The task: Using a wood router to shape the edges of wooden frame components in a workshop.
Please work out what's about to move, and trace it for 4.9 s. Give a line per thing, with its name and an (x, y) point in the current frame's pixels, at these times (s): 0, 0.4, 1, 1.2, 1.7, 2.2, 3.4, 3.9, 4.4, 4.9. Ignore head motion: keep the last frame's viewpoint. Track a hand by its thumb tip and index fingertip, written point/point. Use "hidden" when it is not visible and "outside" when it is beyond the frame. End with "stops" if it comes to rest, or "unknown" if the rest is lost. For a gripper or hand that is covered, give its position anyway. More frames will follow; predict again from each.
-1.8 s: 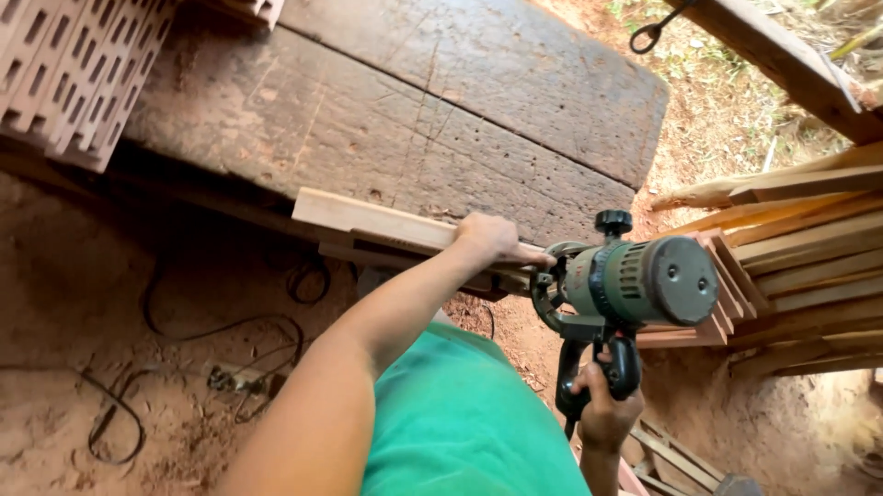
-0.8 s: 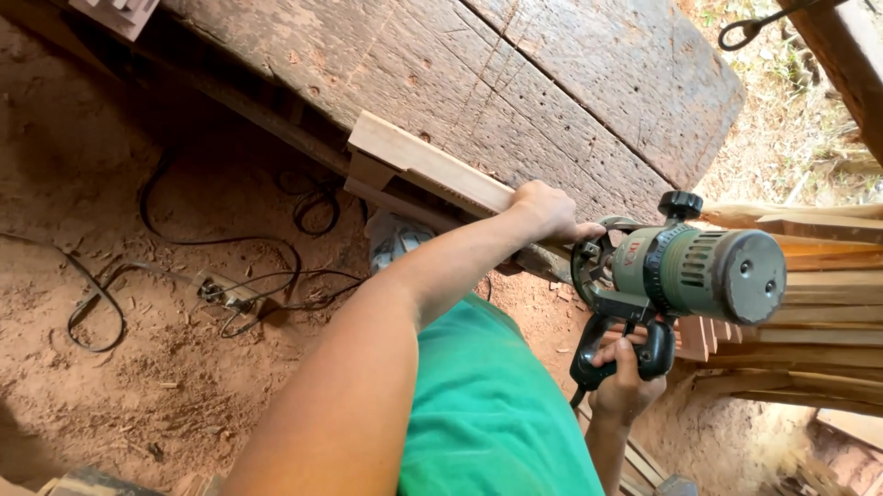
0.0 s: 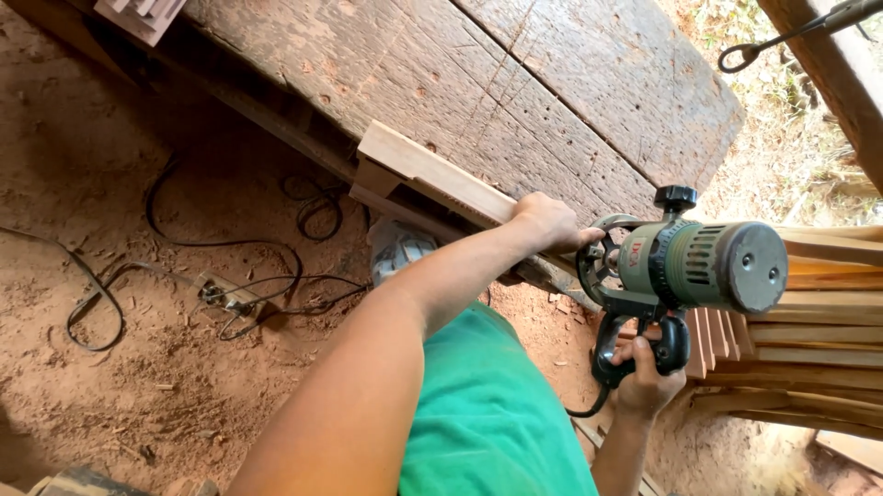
green electric wood router: (676, 271) (679, 286) (687, 292) (687, 281) (689, 265) (683, 179) (670, 125) (696, 143) (736, 155) (736, 155)
U-shaped wooden frame: (462, 196) (462, 192) (467, 202) (464, 198) (463, 200) (445, 255) (476, 253) (517, 244) (527, 252) (556, 306)
left hand: (603, 234)/(554, 236) (609, 242)/(558, 238) (617, 246)/(566, 244) (616, 239)/(565, 245) (609, 227)/(559, 238) (492, 298)/(482, 260) (454, 236)/(451, 230) (476, 245)/(489, 225) (474, 243)/(493, 228) (530, 308)/(531, 261)
right hand: (642, 342)/(653, 330) (626, 355)/(639, 344) (628, 358)/(640, 347) (632, 352)/(643, 344) (646, 337)/(657, 325) (660, 244)/(662, 246) (589, 180)/(616, 157) (602, 217)/(625, 197) (525, 372)/(528, 366) (424, 445)/(421, 440)

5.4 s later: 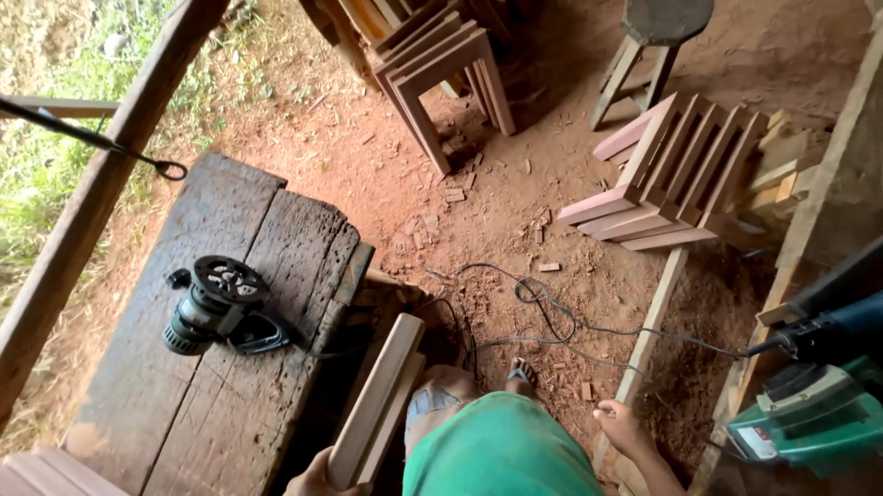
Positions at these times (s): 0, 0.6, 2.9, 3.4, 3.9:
U-shaped wooden frame: (375, 411) (431, 292) (487, 41) (468, 34) (468, 34)
left hand: (365, 489)/(344, 446) (357, 357)/(343, 319) unknown
right hand: (597, 410)/(600, 406) (570, 277)/(549, 282) (503, 72)/(506, 96) (537, 150)/(539, 155) (625, 277)/(618, 287)

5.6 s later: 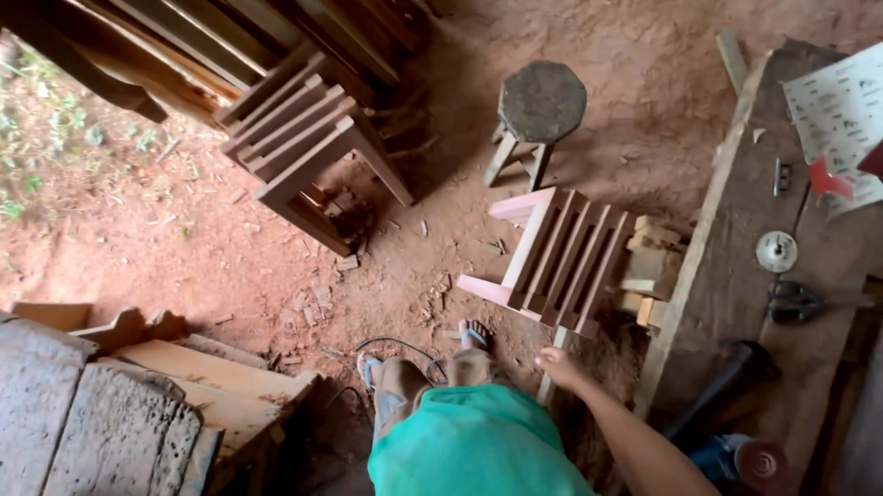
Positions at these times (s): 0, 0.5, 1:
right hand: (532, 363)/(539, 353) (487, 439)/(474, 433) (529, 368)/(534, 355)

